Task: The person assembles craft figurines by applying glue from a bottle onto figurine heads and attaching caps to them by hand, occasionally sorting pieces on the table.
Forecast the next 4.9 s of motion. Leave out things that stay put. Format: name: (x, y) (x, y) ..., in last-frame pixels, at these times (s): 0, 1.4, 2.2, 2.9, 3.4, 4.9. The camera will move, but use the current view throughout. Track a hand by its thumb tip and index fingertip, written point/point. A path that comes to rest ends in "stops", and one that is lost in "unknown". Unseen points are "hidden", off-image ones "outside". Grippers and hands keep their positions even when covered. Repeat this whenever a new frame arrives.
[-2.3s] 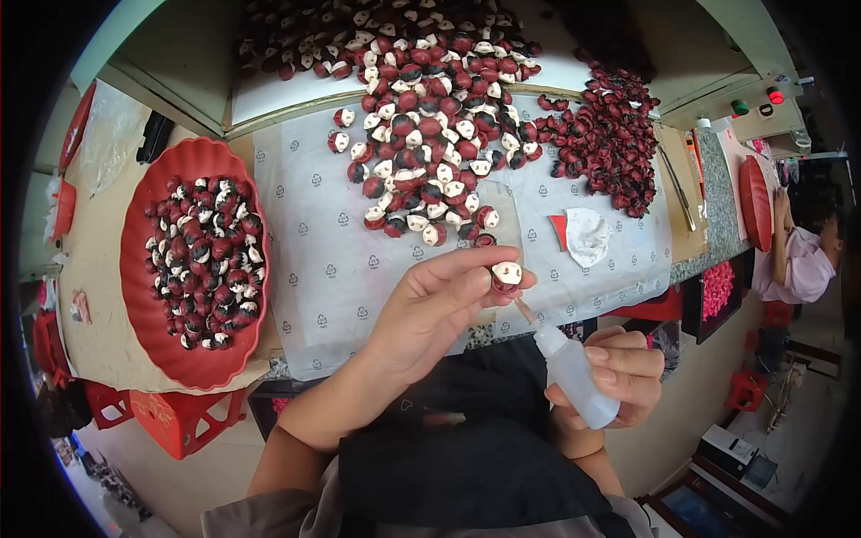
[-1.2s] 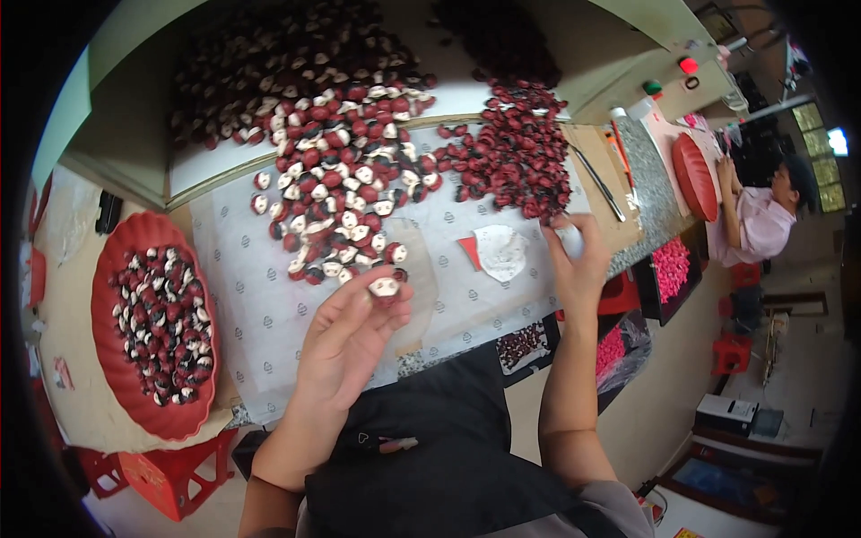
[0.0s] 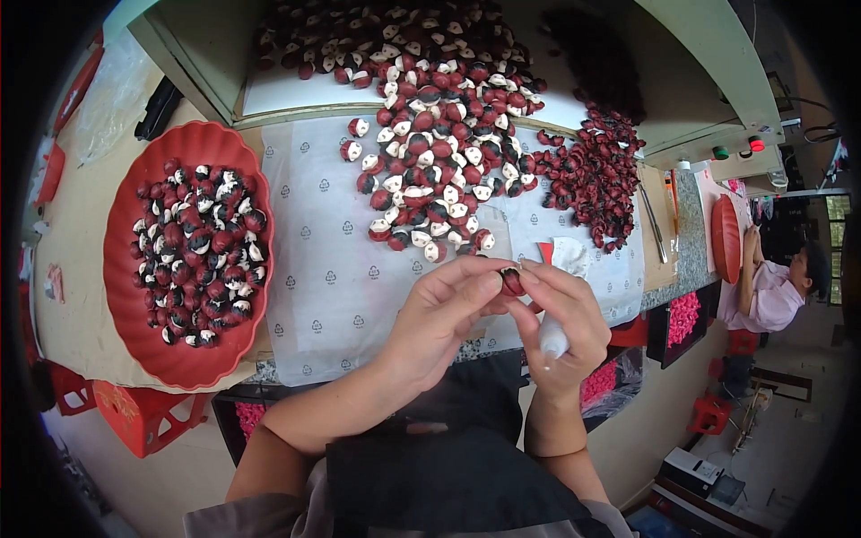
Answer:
translucent glue bottle: (553, 336) (552, 364) (509, 271) (539, 284) (576, 299) (564, 398)
red and white figurine head: (509, 281) (519, 307) hidden hidden hidden hidden
dark red figurine cap: (482, 262) (482, 262) (483, 262) (524, 260) (526, 253) (526, 253)
left hand: (486, 278)/(511, 267) (510, 331)/(523, 287) (199, 265)/(173, 229) (449, 281)/(466, 248) (450, 269)/(464, 248) (489, 305)/(517, 282)
right hand: (507, 300)/(528, 275) (514, 322)/(549, 309) (487, 262)/(499, 243) (520, 276)/(535, 259) (541, 289)/(565, 258) (513, 416)/(580, 397)

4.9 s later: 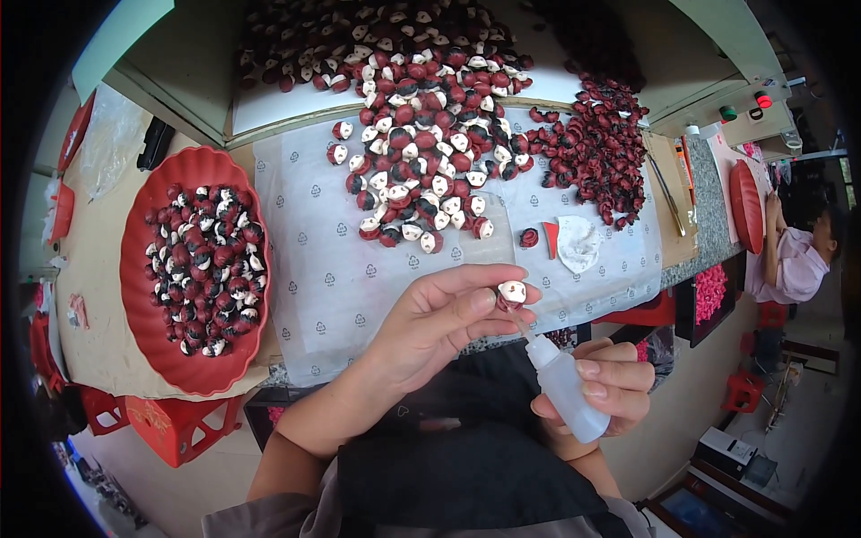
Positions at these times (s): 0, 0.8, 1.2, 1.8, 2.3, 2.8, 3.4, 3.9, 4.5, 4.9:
translucent glue bottle: (568, 390) (562, 391) (564, 385) (639, 297) (615, 259) (473, 360) (572, 316) (541, 340) (587, 313) (576, 304)
red and white figurine head: (510, 295) (505, 291) (482, 278) (449, 259) (402, 244) (453, 224) (497, 262) (505, 277) (511, 297) (503, 295)
right hand: (515, 410)/(585, 390) (513, 409)/(581, 389) (516, 399)/(580, 384) (622, 300)/(651, 284) (583, 249)/(596, 244) (455, 337)/(455, 313) (511, 288)/(528, 265) (502, 294)/(521, 271) (520, 307)/(530, 288) (516, 302)/(521, 292)

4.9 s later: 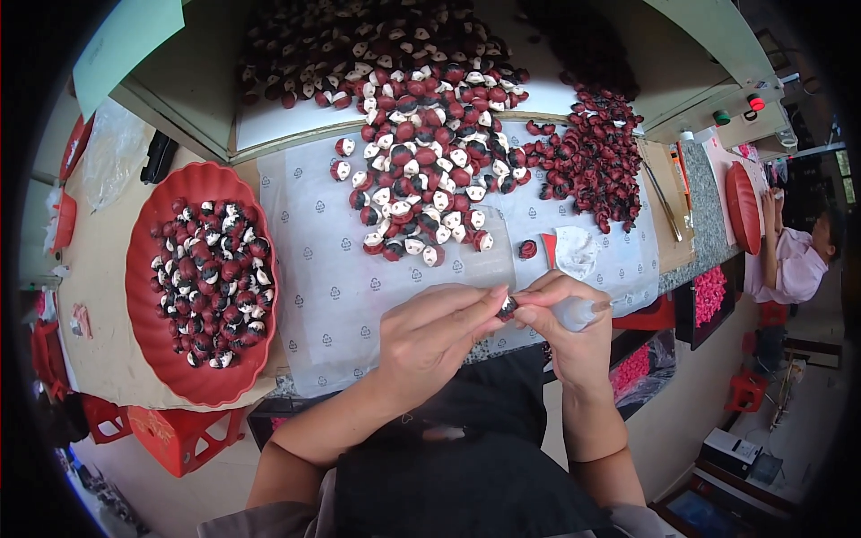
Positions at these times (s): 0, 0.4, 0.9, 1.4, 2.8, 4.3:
translucent glue bottle: (576, 313) (564, 308) (529, 353) (550, 299) (622, 350) (563, 396)
red and white figurine head: (504, 307) (500, 285) (485, 305) (398, 287) hidden hidden
red and white figurine head: (482, 241) (482, 241) (482, 241) (482, 241) (492, 292) (500, 308)
left hand: (495, 323)/(505, 286) (489, 307)/(495, 268) (478, 318)/(488, 287) (383, 301)/(400, 268) (473, 298)/(498, 267) (478, 308)/(508, 285)
right hand: (518, 313)/(522, 303) (502, 298)/(511, 285) (487, 318)/(505, 296) (500, 287)/(516, 256) (617, 369)/(632, 334) (516, 421)/(580, 392)

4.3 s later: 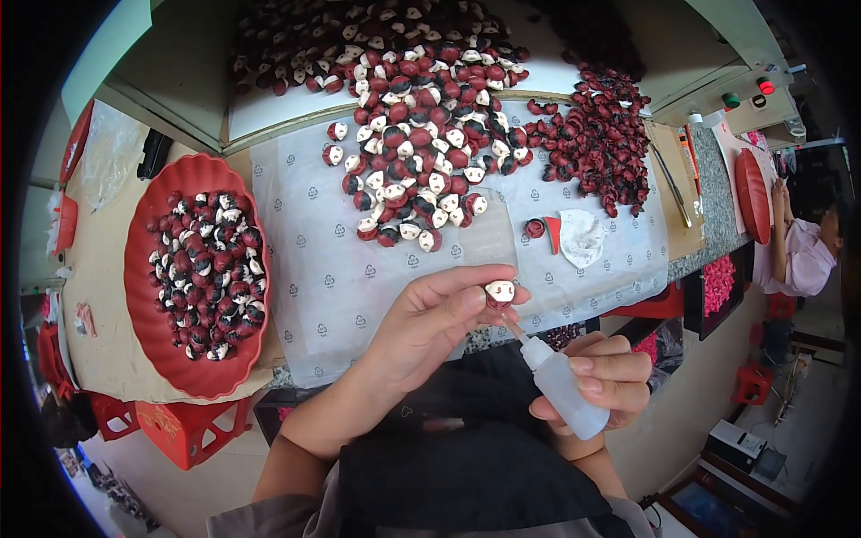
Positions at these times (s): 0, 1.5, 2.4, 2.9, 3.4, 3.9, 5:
translucent glue bottle: (565, 390) (617, 288) (572, 335) (563, 329) (551, 362) (583, 310) (549, 349)
red and white figurine head: (499, 295) (475, 253) (484, 249) (505, 283) (514, 297) (515, 300) (505, 301)
red and black figurine cap: hidden hidden (512, 303) (509, 284) hidden hidden hidden
left hand: (474, 295)/(508, 270) (448, 259)/(478, 229) (458, 255)/(485, 228) (483, 281)/(512, 263) (502, 310)/(511, 277) (504, 319)/(509, 285) (497, 316)/(508, 280)
right hand: (515, 416)/(583, 386) (570, 269)/(585, 261) (502, 322)/(518, 303) (507, 300)/(526, 280) (508, 307)/(527, 299) (525, 310)/(534, 296) (505, 314)/(530, 292)

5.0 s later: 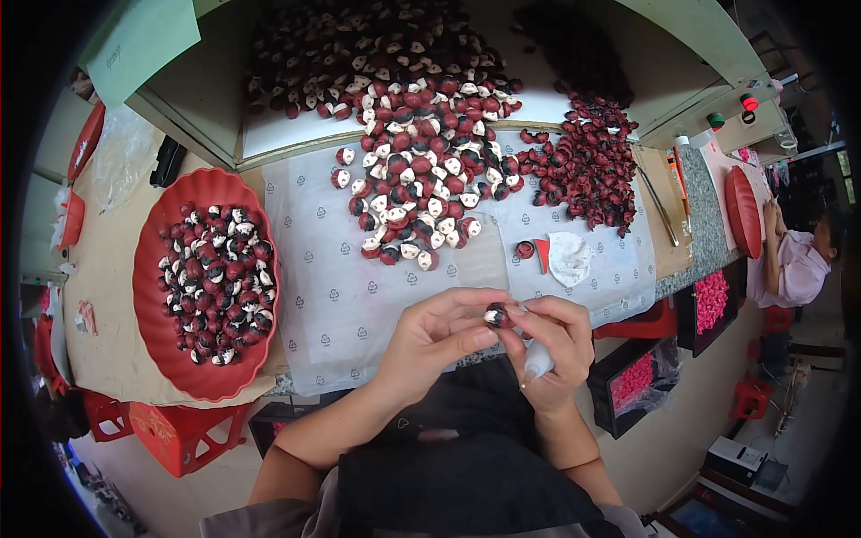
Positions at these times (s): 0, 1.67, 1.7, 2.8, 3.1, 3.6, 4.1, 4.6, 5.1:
translucent glue bottle: (537, 360) (582, 341) (586, 343) (548, 396) (547, 394) (548, 392) (549, 389) (629, 305) (614, 238)
red and white figurine head: (470, 227) (481, 295) (483, 297) (490, 313) (492, 318) (484, 311) (481, 311) (429, 285) (391, 268)
left hand: (487, 329)/(499, 297) (460, 300)/(482, 276) (460, 302)/(483, 278) unknown
right hand: (496, 329)/(518, 307) (570, 360)/(595, 321) (575, 362)/(599, 323) (504, 421)/(569, 395) (505, 419)/(566, 392) unknown

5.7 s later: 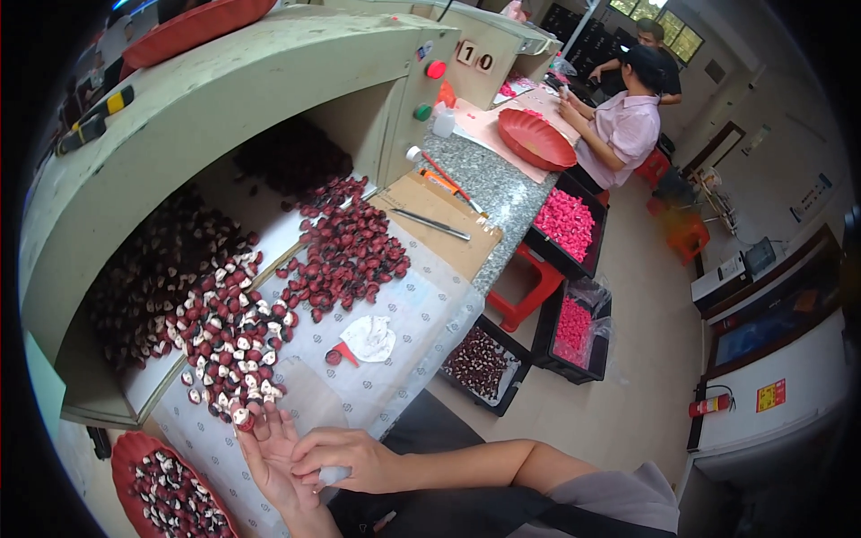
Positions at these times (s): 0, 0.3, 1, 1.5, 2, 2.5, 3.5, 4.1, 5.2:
translucent glue bottle: (332, 475) (390, 428) (378, 428) (385, 412) (383, 407) (378, 436) (333, 409) (409, 394) (447, 389)
red and white figurine head: (242, 418) (292, 407) (332, 408) (329, 417) (334, 420) (332, 426) (295, 428) hidden hidden
left hand: (236, 438)/(238, 406) (278, 424)/(284, 392) (325, 420)/(326, 397) (330, 431)/(311, 410) (341, 435)/(321, 415) (334, 439)/(323, 413) (268, 457)/(253, 436) (411, 481)/(408, 451) (416, 454)/(417, 434)
right hand: (312, 486)/(299, 473) (345, 436)/(341, 423) (339, 418)/(326, 403) (346, 426)/(337, 410) (347, 422)/(342, 411) (342, 429)/(330, 414) (308, 417)/(294, 411) (374, 389)/(376, 385) (444, 399)/(438, 370)

